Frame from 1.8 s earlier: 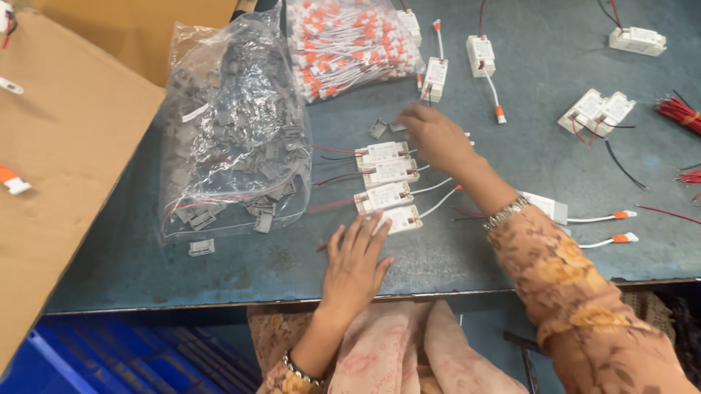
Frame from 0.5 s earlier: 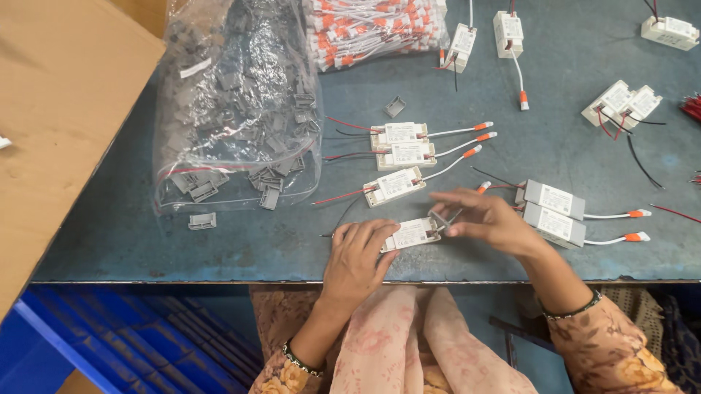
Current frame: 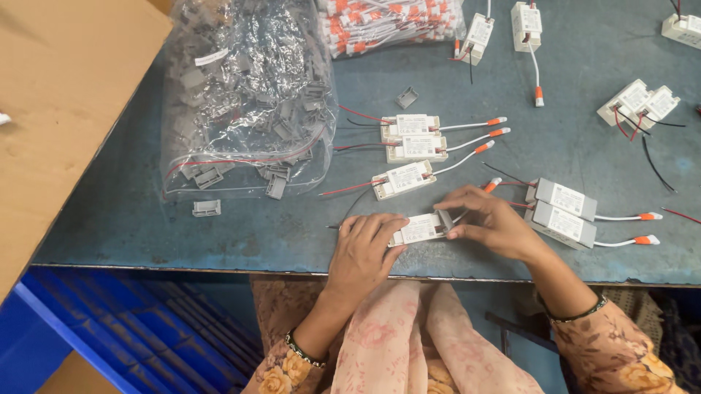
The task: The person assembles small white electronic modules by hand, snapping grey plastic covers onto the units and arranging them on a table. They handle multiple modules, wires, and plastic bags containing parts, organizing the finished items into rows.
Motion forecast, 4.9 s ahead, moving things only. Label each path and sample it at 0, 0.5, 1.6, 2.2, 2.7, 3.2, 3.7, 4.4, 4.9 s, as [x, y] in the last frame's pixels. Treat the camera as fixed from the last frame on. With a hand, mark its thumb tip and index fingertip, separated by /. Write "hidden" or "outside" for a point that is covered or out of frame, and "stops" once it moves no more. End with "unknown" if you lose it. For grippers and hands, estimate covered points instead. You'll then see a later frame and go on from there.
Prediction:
white electronic module with wires: [418, 230] [415, 231] [424, 233] [422, 236] [433, 237] [415, 244] [415, 236] [413, 237] [444, 233]
small grey plastic cover: [444, 220] [442, 224] hidden [447, 231] hidden hidden hidden hidden [466, 221]
small grey plastic cover: [406, 97] [406, 97] [406, 97] [404, 90] [438, 227] [415, 238] [401, 240] [400, 240] [424, 244]
left hand: [403, 248]/[404, 220] [404, 250]/[404, 222] [411, 254]/[407, 225] [404, 251]/[398, 236] [429, 254]/[417, 218] [416, 258]/[404, 236] [373, 247]/[373, 239] [376, 248]/[375, 242] [408, 256]/[399, 252]
right hand: [448, 238]/[436, 210] [443, 243]/[432, 211] [467, 147]/[460, 187] [398, 100]/[399, 87] [458, 216]/[437, 206] [419, 258]/[408, 219] [407, 261]/[396, 222] [407, 259]/[396, 225] [458, 202]/[455, 228]

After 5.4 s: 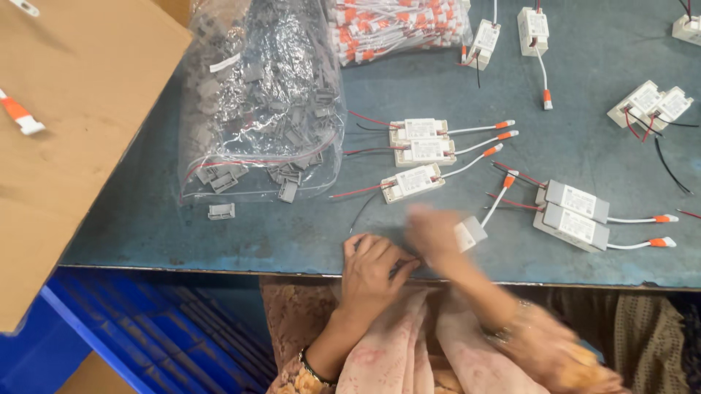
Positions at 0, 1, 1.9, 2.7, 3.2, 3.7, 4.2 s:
white electronic module with wires: [458, 238] [440, 238] [568, 228] [584, 232] stops
white electronic module with wires: [413, 183] [413, 183] [413, 183] [419, 200] [436, 220] [458, 223] [446, 224]
small grey plastic cover: [474, 229] hidden hidden [610, 242] stops
small grey plastic cover: [428, 247] [425, 244] [553, 220] [560, 221] stops
small grey plastic cover: hidden hidden hidden hidden [293, 188] [445, 259] [483, 214]
left hand: [414, 264]/[405, 259] [404, 257]/[397, 253] [400, 250]/[397, 242] [302, 205]/[290, 198] [298, 190]/[287, 173] [432, 257]/[429, 236] [443, 255]/[420, 209]
right hand: [415, 211]/[425, 245] [445, 259]/[433, 222] [546, 173]/[547, 149] [401, 213]/[407, 157] [441, 243]/[436, 212] [448, 263]/[428, 232] [476, 235]/[477, 199]

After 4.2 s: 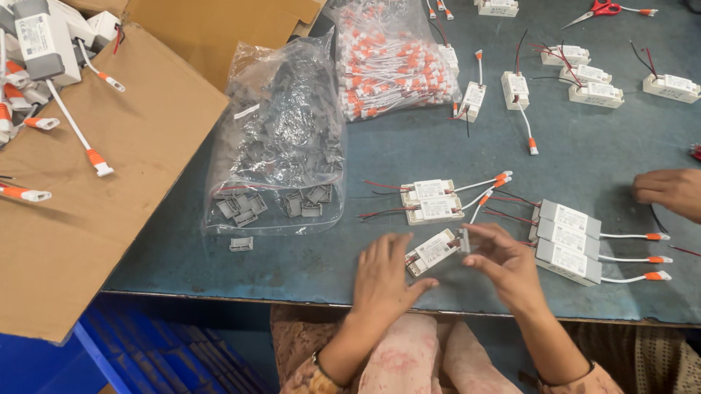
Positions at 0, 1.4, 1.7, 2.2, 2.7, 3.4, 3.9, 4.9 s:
white electronic module with wires: [434, 252] [419, 257] [431, 252] [436, 250] [406, 252] [406, 252] [409, 252] [412, 277]
small grey plastic cover: [463, 241] [397, 260] [391, 259] [382, 258] [373, 257] hidden hidden hidden
small grey plastic cover: hidden hidden hidden hidden hidden [404, 261] [465, 264] [439, 274]
left hand: [431, 280]/[409, 237] [387, 271]/[382, 265] [391, 271]/[382, 266] [396, 273]/[387, 271] [320, 237]/[308, 226] [403, 271]/[392, 261] [427, 280]/[410, 246] [412, 293]/[409, 258]
right hand: [463, 263]/[461, 229] [407, 270]/[393, 238] [430, 219]/[430, 236] [402, 227]/[416, 251] [453, 227]/[453, 254] [447, 294]/[453, 263] [466, 273]/[465, 243] [447, 286]/[438, 255]

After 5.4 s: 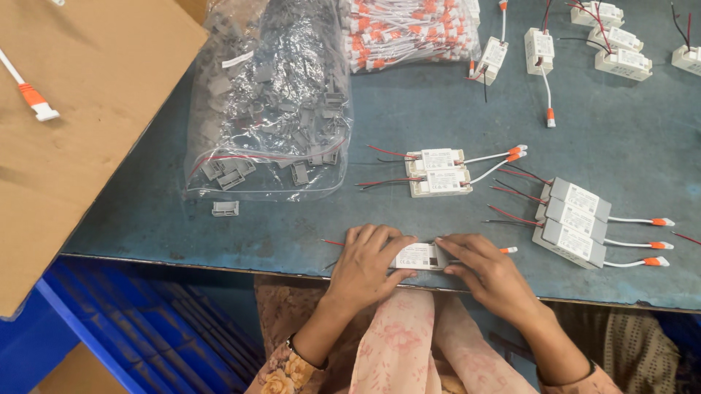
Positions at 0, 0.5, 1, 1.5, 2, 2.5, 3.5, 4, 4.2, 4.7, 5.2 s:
white electronic module with wires: [414, 256] [411, 256] [422, 255] [416, 255] [591, 193] [583, 192] stops
white electronic module with wires: [440, 182] [440, 182] [440, 182] [440, 182] [440, 182] [440, 182] [440, 182] [440, 182] [412, 232] [415, 238] [416, 237]
small grey plastic cover: hidden hidden [401, 259] [398, 257] [564, 182] stops
small grey plastic cover: [442, 256] [436, 257] [444, 251] [491, 238] [545, 223] [607, 205] stops
small grey plastic cover: hidden hidden hidden hidden hidden hidden [395, 296] [423, 277] [438, 249] [409, 240] [399, 240]
left hand: [413, 274]/[413, 239] [413, 276]/[413, 239] [426, 275]/[417, 236] [421, 274]/[409, 239] [390, 251]/[374, 223] [310, 216]/[300, 202] [384, 281]/[392, 282] [403, 285]/[396, 252] [389, 252]/[378, 226] [397, 260]/[386, 234] [394, 259]/[379, 222]
right hand: [447, 270]/[439, 238] [442, 271]/[438, 249] [505, 209]/[493, 227] [432, 253]/[432, 231] [590, 220]/[606, 187] [476, 205]/[483, 157] [409, 308]/[399, 280] [427, 296]/[422, 259] [438, 268]/[433, 234] [415, 257]/[404, 226] [403, 257]/[394, 226]

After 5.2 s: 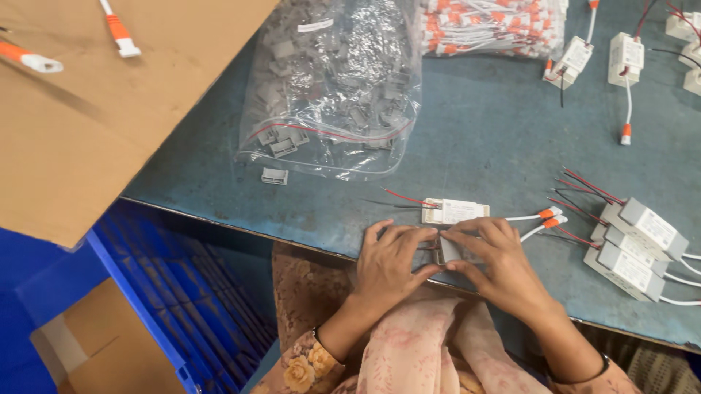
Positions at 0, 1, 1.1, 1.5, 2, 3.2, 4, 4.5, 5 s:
white electronic module with wires: [460, 247] [470, 247] [477, 246] [480, 247] [482, 246] [462, 258] [475, 254] stops
small grey plastic cover: [448, 250] [447, 249] hidden hidden hidden [434, 259] [442, 256] stops
small grey plastic cover: hidden hidden hidden hidden hidden hidden [436, 279] [444, 299] [462, 278]
left hand: [440, 269]/[430, 229] [442, 268]/[426, 217] [441, 266]/[426, 216] [441, 266]/[421, 214] [429, 267]/[418, 218] [371, 150]/[364, 135] [426, 270]/[423, 267] [441, 278]/[443, 285] [451, 286]/[447, 252]
right hand: [450, 268]/[445, 235] [512, 247]/[504, 247] [464, 223]/[462, 243] [469, 225]/[458, 231] [437, 203]/[435, 233] [480, 275]/[492, 256] [453, 291]/[464, 257] [461, 306]/[467, 277] [467, 294]/[472, 275]

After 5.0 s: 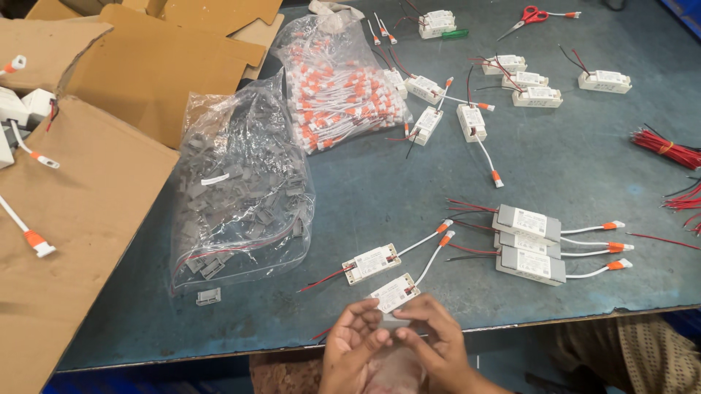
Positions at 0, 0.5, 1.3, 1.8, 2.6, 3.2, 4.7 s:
white electronic module with wires: [392, 294] [392, 294] [397, 295] [393, 299] [395, 303] [395, 302] [382, 306]
small grey plastic cover: [392, 322] [396, 341] [426, 289] [417, 287] [411, 292] [414, 290] hidden
left hand: [384, 333]/[377, 302] [398, 335]/[377, 293] [395, 315]/[382, 283] [394, 318]/[381, 286] [394, 323]/[375, 286] [396, 323]/[377, 287] [391, 323]/[370, 292]
right hand: [400, 335]/[398, 316] [404, 356]/[392, 320] [437, 303]/[420, 271] [425, 300]/[402, 276] [422, 294]/[410, 259] [446, 246]/[454, 266] [398, 320]/[398, 292]

